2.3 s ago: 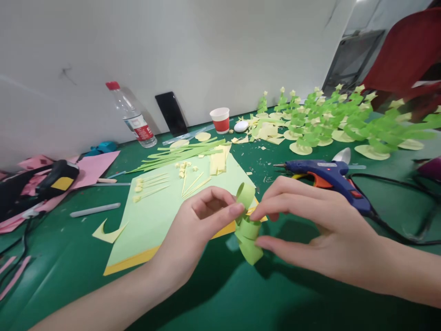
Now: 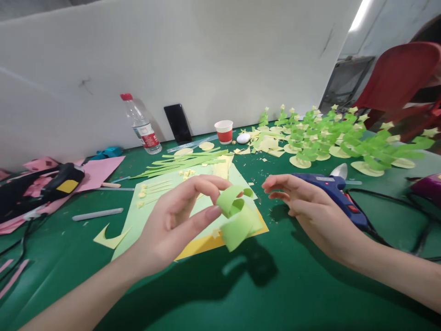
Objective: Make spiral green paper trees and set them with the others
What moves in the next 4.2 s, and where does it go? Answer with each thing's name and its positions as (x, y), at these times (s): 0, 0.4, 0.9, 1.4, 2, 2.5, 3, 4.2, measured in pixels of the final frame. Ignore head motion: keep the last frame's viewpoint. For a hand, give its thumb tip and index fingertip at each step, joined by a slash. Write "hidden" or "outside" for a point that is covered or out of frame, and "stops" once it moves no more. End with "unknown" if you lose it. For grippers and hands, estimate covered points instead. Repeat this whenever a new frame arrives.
green spiral paper strip: (236, 216) (249, 225) (249, 232) (236, 234) (224, 245) (236, 227) (265, 217) (262, 172)
left hand: (220, 204)/(224, 212) (230, 210)/(232, 224) (231, 209)/(233, 219) (229, 205)/(237, 211) (236, 202)/(258, 219) (246, 219)/(259, 224) (264, 251)/(272, 259) (250, 234)/(264, 235)
right hand: (279, 204)/(264, 190) (255, 201)/(256, 209) (245, 220)/(244, 209) (250, 220)/(252, 214) (238, 207)/(234, 209) (238, 193)/(238, 208) (246, 159)/(247, 164) (265, 127)/(263, 133)

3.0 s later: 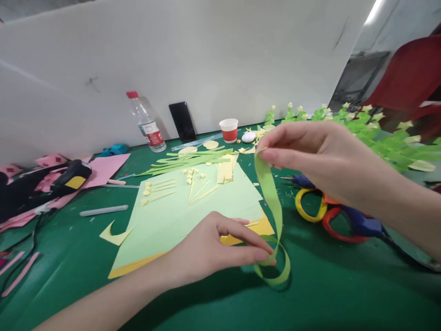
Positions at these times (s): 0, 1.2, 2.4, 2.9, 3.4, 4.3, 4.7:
green spiral paper strip: (274, 221) (271, 173) (242, 224) (259, 236) (253, 222) (205, 177) (206, 182)
stick topped with yellow paper star: (248, 224) (248, 224) (248, 224) (248, 224) (248, 224) (237, 229) (247, 229)
left hand: (272, 256)/(280, 264) (257, 237)/(271, 238) (238, 191)/(238, 205) (240, 204)/(261, 213) (247, 211)/(244, 215) (199, 167)/(199, 165) (204, 164)/(202, 166)
right hand: (255, 160)/(256, 165) (275, 126)/(273, 132) (253, 192)/(247, 200) (255, 207)/(258, 227) (244, 191)/(235, 195) (244, 229)/(240, 233) (248, 228)/(252, 236)

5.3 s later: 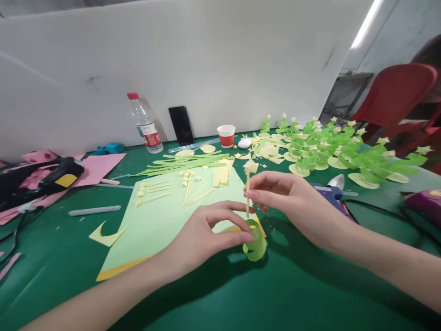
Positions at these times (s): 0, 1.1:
green spiral paper strip: (254, 241) (249, 250)
stick topped with yellow paper star: (248, 190) (240, 210)
right hand: (242, 198)/(249, 200) (323, 209)/(342, 212)

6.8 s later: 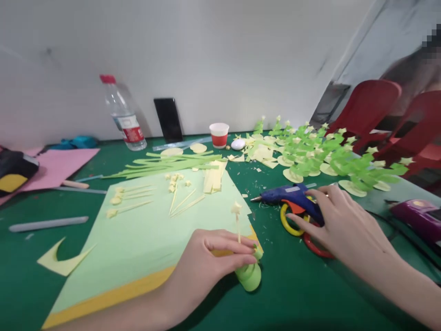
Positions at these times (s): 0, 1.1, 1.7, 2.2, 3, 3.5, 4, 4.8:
green spiral paper strip: (249, 270) (287, 265) (271, 300) (264, 283) (253, 276) (252, 274) (254, 274) (250, 237)
stick topped with yellow paper star: (238, 224) (302, 197) (279, 235) (265, 239) (268, 253) (271, 254) (273, 253) (271, 256)
blue hot glue gun: (295, 200) hidden (354, 216) stops
left hand: (257, 258)/(262, 256) (288, 264)/(299, 283) (275, 257)/(297, 289) (284, 262)/(280, 282) (266, 256)/(241, 253) (262, 246)/(237, 245) (255, 242)/(234, 246) (267, 245)/(246, 213)
right hand: (294, 212)/(305, 208) (288, 212)/(290, 234) unknown

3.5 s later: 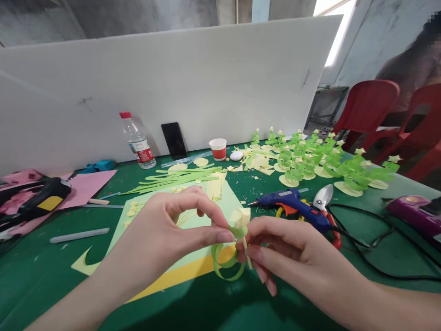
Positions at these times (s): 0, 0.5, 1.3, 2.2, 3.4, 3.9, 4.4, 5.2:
green spiral paper strip: (229, 255) (230, 254) (229, 229) (231, 236) (233, 244) (240, 232) (247, 222) (244, 211)
stick topped with yellow paper star: (245, 241) (246, 239) (244, 242) (243, 243) (243, 241) (244, 240) (241, 245) (260, 214)
left hand: (234, 232)/(220, 235) (230, 230)/(216, 235) (240, 233)/(229, 212) (242, 226)/(235, 210) (241, 221)/(238, 213) (241, 221)/(233, 219) (244, 237)/(230, 242) (233, 205)/(232, 196)
right hand: (239, 253)/(237, 254) (238, 255)/(238, 255) (234, 252)/(237, 255) (242, 255)/(236, 261) (241, 254)/(240, 262) (244, 247)/(240, 257) (253, 252)/(245, 266) (251, 222)/(256, 234)

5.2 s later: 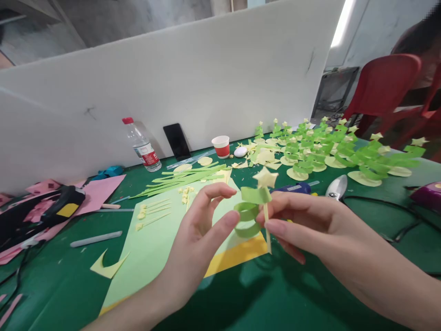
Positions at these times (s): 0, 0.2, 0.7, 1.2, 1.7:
green spiral paper strip: (249, 211) (255, 207) (265, 238) (263, 245) (251, 244)
stick topped with yellow paper star: (267, 213) (268, 204) (261, 199) (255, 205) (249, 217)
left hand: (237, 206)/(237, 196) (250, 216)/(247, 209) (270, 242)/(262, 249) (275, 252)/(278, 271) (261, 240)/(270, 247)
right hand: (258, 223)/(264, 235) (262, 209)/(265, 221) (254, 208)/(255, 215) (250, 213)/(255, 221) (243, 224)/(252, 233)

